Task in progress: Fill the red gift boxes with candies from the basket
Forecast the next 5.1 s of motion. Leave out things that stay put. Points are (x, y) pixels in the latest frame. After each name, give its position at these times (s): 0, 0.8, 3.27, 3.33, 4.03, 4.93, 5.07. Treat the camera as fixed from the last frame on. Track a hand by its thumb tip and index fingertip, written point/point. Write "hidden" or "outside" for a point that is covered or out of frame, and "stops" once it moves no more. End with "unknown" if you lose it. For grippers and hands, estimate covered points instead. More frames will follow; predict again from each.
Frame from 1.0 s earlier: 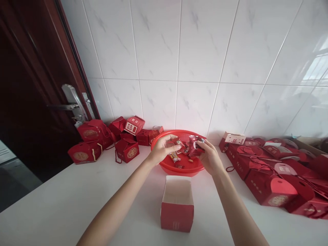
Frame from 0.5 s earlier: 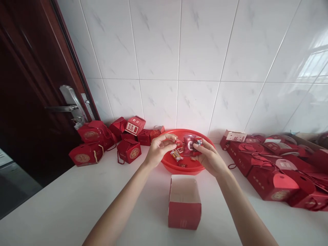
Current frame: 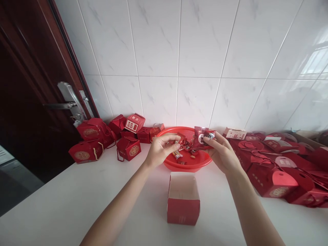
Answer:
bunch of red wrapped candies: (204, 138) (193, 145) hidden (274, 160) (196, 142) stops
left hand: (181, 145)/(181, 139) (184, 147)/(183, 140) (147, 134)/(162, 130) (178, 152)/(184, 145) (191, 143)/(193, 138) (185, 141)/(181, 138) (185, 142)/(184, 142)
right hand: (203, 136)/(201, 134) (190, 143)/(189, 140) unknown

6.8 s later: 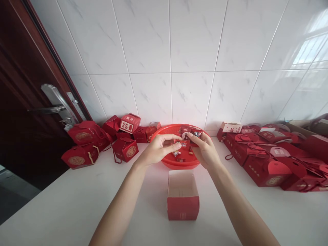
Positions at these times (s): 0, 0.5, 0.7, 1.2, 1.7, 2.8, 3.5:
red gift box with folding lid and cream label: (183, 196) (183, 196) (183, 196) (183, 196) (183, 196) (183, 188) (182, 187)
bunch of red wrapped candies: (189, 137) (185, 140) (182, 150) (185, 160) (177, 158) (189, 175) (180, 184)
left hand: (184, 146)/(185, 141) (169, 142)/(172, 140) (167, 158)/(172, 155) (174, 174)/(179, 173) (171, 156)/(165, 160) (173, 179)/(188, 177) (168, 180)/(182, 171)
right hand: (188, 132)/(187, 132) (195, 136)/(192, 136) (189, 150)/(187, 151) (190, 161)/(184, 160) (182, 167)/(179, 167) (200, 169)/(194, 164) (196, 173)/(184, 180)

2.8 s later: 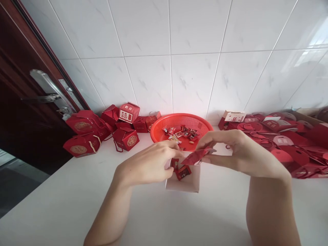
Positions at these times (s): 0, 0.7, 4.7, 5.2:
red gift box with folding lid and cream label: (183, 175) (182, 174) (190, 176) (191, 178)
bunch of red wrapped candies: (190, 163) (181, 171) (185, 180) (187, 172)
left hand: (173, 167)/(188, 165) (168, 167)/(182, 159) (176, 170)/(187, 165) unknown
right hand: (200, 157)/(195, 152) (197, 161)/(184, 168) (190, 179)/(190, 184) unknown

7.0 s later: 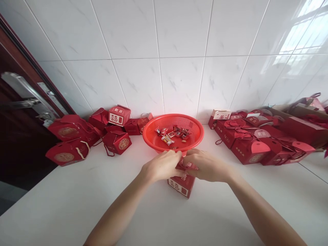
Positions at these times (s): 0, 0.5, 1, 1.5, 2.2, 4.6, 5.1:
red gift box with folding lid and cream label: (182, 179) (186, 180) (189, 181) (199, 178) (200, 188) (323, 190) (323, 190)
left hand: (182, 174)/(178, 168) (182, 185)/(183, 171) (178, 197)/(188, 169) (190, 193)/(193, 166) (195, 186)/(193, 159) (130, 139)/(131, 133) (108, 134)/(103, 129)
right hand: (188, 170)/(191, 174) (188, 172)/(191, 175) (189, 172)/(192, 176) (195, 171)/(196, 169) (199, 169)/(191, 170) unknown

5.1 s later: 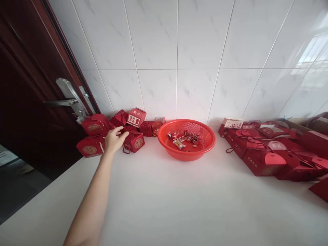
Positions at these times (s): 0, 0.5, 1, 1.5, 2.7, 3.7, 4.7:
red gift box with rope handle and gold emblem: (134, 141) (134, 141) (172, 143) (184, 144) (200, 178) (194, 184) (192, 182)
left hand: (129, 132)/(124, 128) (135, 136)/(126, 127) (165, 152)/(162, 121) (174, 160)/(174, 141) (195, 185)/(197, 158) (190, 190)/(186, 178) (184, 131)/(187, 130)

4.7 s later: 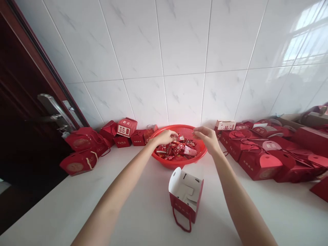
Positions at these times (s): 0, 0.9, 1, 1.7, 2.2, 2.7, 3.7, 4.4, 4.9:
long pale pink candy packet: (190, 151) (190, 151) (190, 151) (183, 142) (193, 133) (187, 128) (194, 134) stops
small red and white candy packet: hidden hidden hidden hidden hidden hidden hidden (173, 141) (183, 134)
left hand: (176, 138)/(179, 136) (180, 147)/(183, 141) (181, 142)/(183, 136) (177, 139)/(180, 135) (180, 138)/(183, 140) (178, 128)/(178, 133) (172, 147)/(168, 147) (176, 139)/(174, 140) (184, 131)/(184, 132)
right hand: (194, 132)/(194, 132) (191, 150)/(184, 145) (190, 153)/(184, 148) (184, 148)/(186, 147) (192, 130)/(191, 129) (193, 127)/(190, 130) (188, 135)/(188, 133) (186, 138)/(187, 135) (184, 139)/(185, 134)

